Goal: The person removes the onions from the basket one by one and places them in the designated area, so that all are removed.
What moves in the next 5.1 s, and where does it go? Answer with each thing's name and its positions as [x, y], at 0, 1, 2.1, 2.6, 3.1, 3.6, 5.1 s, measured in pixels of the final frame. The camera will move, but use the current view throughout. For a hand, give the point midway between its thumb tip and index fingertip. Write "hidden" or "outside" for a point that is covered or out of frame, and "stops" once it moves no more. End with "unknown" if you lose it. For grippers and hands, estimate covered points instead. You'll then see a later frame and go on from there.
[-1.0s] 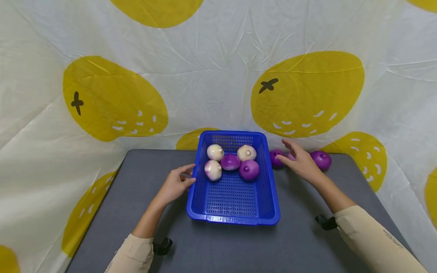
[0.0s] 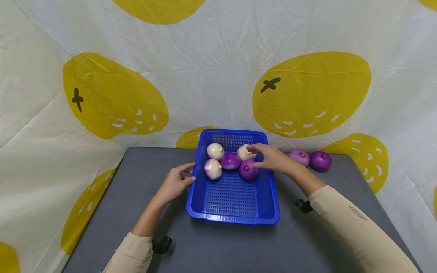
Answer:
large purple onion: [249, 170] [248, 171] [247, 172] [248, 166] [260, 159] [291, 153] [349, 158]
right hand: [253, 158] [248, 168] [246, 174] [248, 167] [263, 159] [296, 151] [364, 154]

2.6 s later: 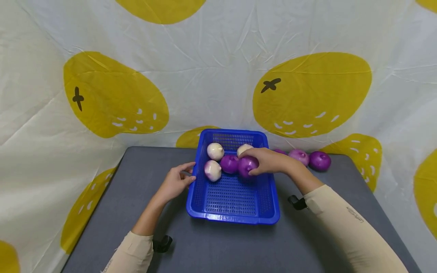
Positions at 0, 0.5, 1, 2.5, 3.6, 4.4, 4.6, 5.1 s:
large purple onion: [249, 166] [261, 159] [292, 154] [349, 158] [343, 163] stops
right hand: [248, 167] [263, 159] [296, 152] [363, 154] [358, 160] [359, 160] [360, 158] [354, 147]

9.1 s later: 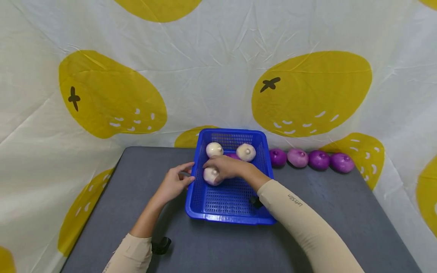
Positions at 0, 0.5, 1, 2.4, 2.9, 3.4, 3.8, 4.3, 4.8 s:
white onion with purple blush: [212, 175] [213, 169] [226, 159] [293, 165] [285, 177] stops
right hand: [213, 177] [213, 170] [226, 159] [295, 164] [288, 176] stops

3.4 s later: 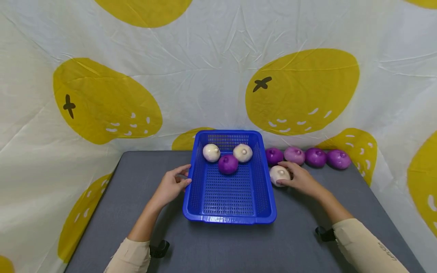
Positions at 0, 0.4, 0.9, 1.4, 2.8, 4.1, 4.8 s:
right hand: [283, 173] [282, 174] [283, 172] [284, 172] [256, 142] [227, 160] [224, 167]

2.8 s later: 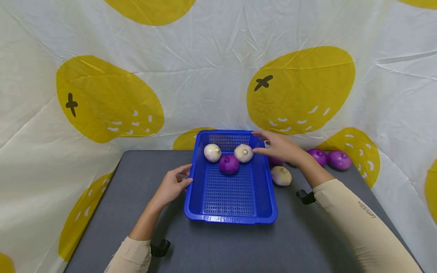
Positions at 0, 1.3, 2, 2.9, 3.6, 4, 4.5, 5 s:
dark purple onion: [229, 165] [228, 165] [226, 166] [229, 163] [242, 155] [269, 158] [297, 165] [304, 173]
right hand: [257, 142] [228, 159] [225, 167] [228, 163] [241, 154] [269, 157] [297, 162] [305, 169]

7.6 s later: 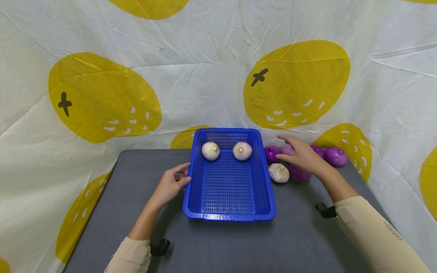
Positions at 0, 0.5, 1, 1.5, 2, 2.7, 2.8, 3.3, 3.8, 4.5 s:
cream white onion: [242, 151] [242, 151] [242, 151] [241, 151] [236, 156] [233, 156] [233, 156] [234, 154] [241, 148] [286, 150]
right hand: [282, 146] [254, 140] [240, 141] [241, 143] [239, 152] [234, 152] [234, 152] [234, 151] [241, 145] [287, 145]

